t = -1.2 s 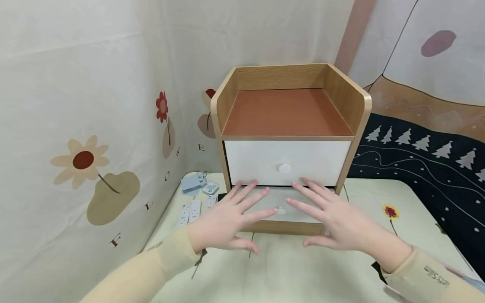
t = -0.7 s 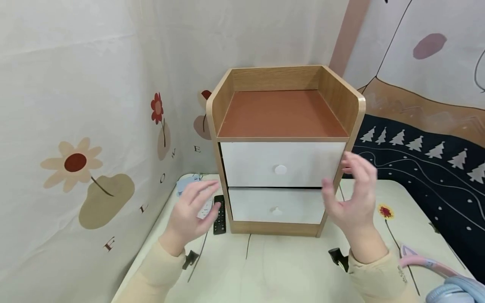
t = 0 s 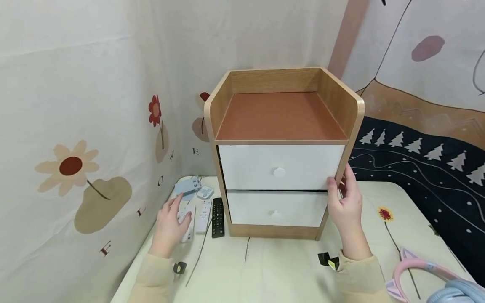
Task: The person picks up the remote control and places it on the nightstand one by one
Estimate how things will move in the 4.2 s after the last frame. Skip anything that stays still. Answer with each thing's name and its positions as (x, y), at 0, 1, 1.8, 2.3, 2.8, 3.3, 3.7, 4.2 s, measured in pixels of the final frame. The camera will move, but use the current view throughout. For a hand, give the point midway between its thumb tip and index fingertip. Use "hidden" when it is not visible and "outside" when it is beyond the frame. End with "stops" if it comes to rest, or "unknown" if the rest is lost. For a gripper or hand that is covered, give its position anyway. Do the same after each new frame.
white remote with red power button: (180, 218) (180, 221) (179, 221) (180, 201) (181, 144) (195, 104) (268, 110) (292, 110)
left hand: (178, 203) (171, 225) (171, 225) (173, 205) (174, 151) (191, 117) (254, 123) (278, 119)

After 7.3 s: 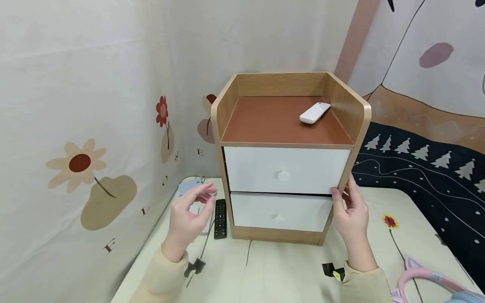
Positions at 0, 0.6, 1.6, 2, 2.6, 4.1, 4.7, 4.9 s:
slim white remote: (194, 209) (194, 209) (193, 220) (192, 220) (191, 220) (192, 171) (203, 121) (233, 114)
left hand: (206, 192) (190, 205) (185, 222) (185, 224) (184, 225) (186, 178) (198, 134) (223, 127)

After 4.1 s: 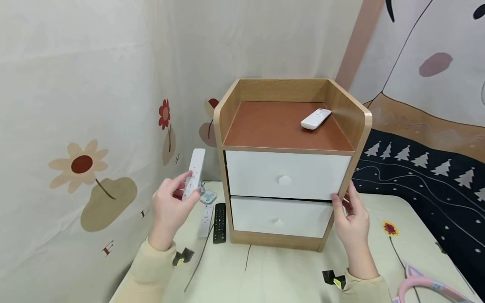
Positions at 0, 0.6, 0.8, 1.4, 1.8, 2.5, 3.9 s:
slim white remote: (194, 174) (206, 124) (235, 118) (273, 119) (283, 123) (288, 123) (305, 116)
left hand: (186, 181) (199, 137) (225, 131) (263, 130) (272, 131) (277, 133) (291, 124)

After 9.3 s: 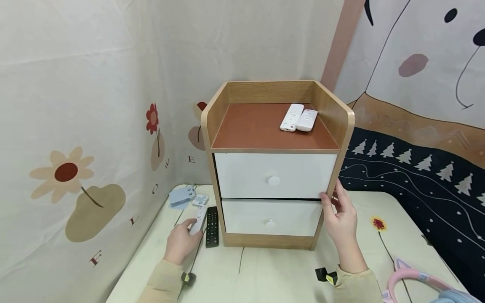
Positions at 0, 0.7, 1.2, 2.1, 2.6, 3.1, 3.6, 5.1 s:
white remote with red power button: (199, 221) (198, 190) (189, 142) (264, 117) (265, 123) (269, 120) (273, 118) (274, 118)
left hand: (190, 226) (190, 198) (183, 157) (252, 132) (255, 132) (260, 127) (267, 124) (267, 123)

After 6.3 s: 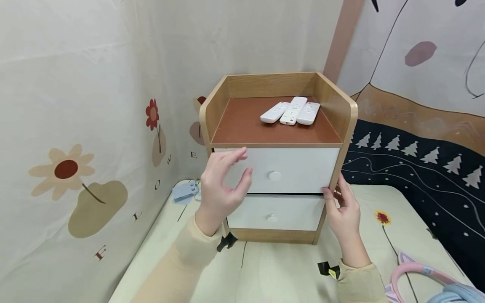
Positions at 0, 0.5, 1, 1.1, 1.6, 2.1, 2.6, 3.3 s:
black remote: (215, 226) (215, 226) (215, 226) (215, 226) (214, 219) (215, 220) (214, 218) (211, 216)
left hand: (241, 160) (199, 185) (204, 202) (205, 205) (207, 213) (210, 220) (211, 226) (204, 224)

